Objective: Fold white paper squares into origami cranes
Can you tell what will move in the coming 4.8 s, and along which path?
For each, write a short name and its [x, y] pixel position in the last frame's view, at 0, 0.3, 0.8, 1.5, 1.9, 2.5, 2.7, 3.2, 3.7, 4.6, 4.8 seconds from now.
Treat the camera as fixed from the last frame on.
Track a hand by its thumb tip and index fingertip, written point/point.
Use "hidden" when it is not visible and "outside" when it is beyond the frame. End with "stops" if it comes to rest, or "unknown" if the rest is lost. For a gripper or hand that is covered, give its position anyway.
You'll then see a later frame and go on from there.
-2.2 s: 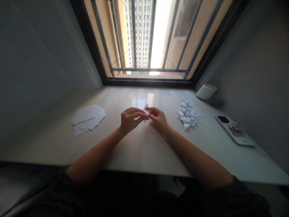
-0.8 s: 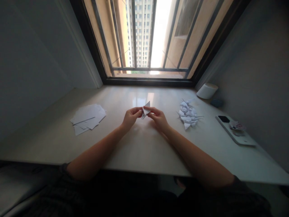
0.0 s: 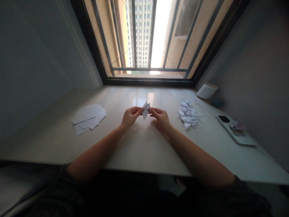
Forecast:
partly folded white paper crane: [145, 110] [148, 112] [147, 114] [144, 113] [145, 114] [144, 115] [144, 115] [144, 115] [139, 110] stops
left hand: [145, 110]/[144, 111] [148, 113]/[147, 116] [147, 113]/[147, 115] [143, 109]/[144, 110] [145, 111]/[146, 113] [143, 109]/[144, 110] [141, 106]/[143, 108] [139, 104]/[144, 109] [138, 104]/[140, 106] stops
right hand: [149, 110]/[148, 109] [149, 110]/[150, 108] [148, 111]/[147, 109] [145, 114]/[144, 117] [144, 115]/[145, 120] [143, 116]/[145, 121] [142, 117]/[145, 122] [143, 116]/[145, 121] [141, 117]/[142, 120] stops

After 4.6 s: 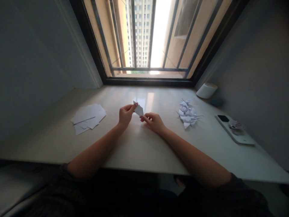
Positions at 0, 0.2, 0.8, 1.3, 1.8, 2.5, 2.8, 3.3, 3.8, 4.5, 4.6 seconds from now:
partly folded white paper crane: [139, 110] [138, 109] [142, 113] [143, 111] [145, 110] [142, 110] [142, 110] [145, 110] [148, 108] stops
left hand: [138, 103]/[139, 106] [136, 103]/[138, 106] [142, 108]/[143, 108] [143, 109]/[142, 113] [144, 110]/[144, 110] [142, 108]/[142, 110] [144, 109]/[144, 110] [144, 111]/[144, 107] [145, 112]/[145, 109] [144, 111]/[142, 110] [144, 110]/[141, 110]
right hand: [140, 117]/[142, 122] [140, 117]/[142, 122] [144, 113]/[144, 116] [145, 112]/[145, 116] [147, 110]/[146, 114] [143, 116]/[143, 108] [144, 114]/[143, 107] [147, 111]/[147, 105] [148, 109]/[147, 109] [150, 109]/[149, 108] [151, 108]/[150, 108]

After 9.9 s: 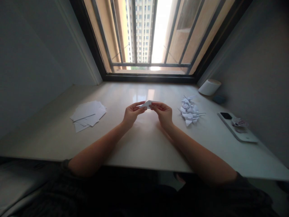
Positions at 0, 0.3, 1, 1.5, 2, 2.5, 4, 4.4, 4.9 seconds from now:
left hand: [147, 108]/[145, 102] [146, 107]/[145, 101] [148, 110]/[146, 107] [148, 111]/[145, 107] [149, 112]/[148, 112] [144, 105]/[142, 106] [146, 108]/[146, 104] stops
right hand: [151, 106]/[152, 104] [151, 106]/[153, 103] [150, 107]/[150, 106] [150, 107]/[153, 106] [153, 106]/[154, 103] [148, 108]/[150, 103] [147, 109]/[146, 106] stops

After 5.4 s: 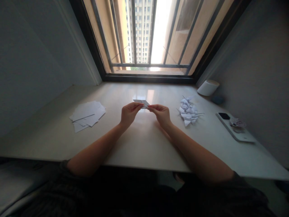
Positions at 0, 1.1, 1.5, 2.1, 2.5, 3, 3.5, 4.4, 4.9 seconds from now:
left hand: [143, 107]/[143, 105] [143, 106]/[142, 104] [143, 106]/[142, 104] [143, 106]/[142, 104] [143, 106]/[139, 106] [144, 108]/[139, 109] [143, 106]/[137, 108] [141, 105]/[133, 99] [140, 104]/[133, 100]
right hand: [148, 108]/[149, 107] [149, 108]/[148, 105] [149, 107]/[149, 105] [149, 107]/[149, 105] [149, 107]/[150, 105] [147, 110]/[151, 108] [147, 110]/[151, 109] [146, 109]/[147, 106] [152, 103]/[146, 105]

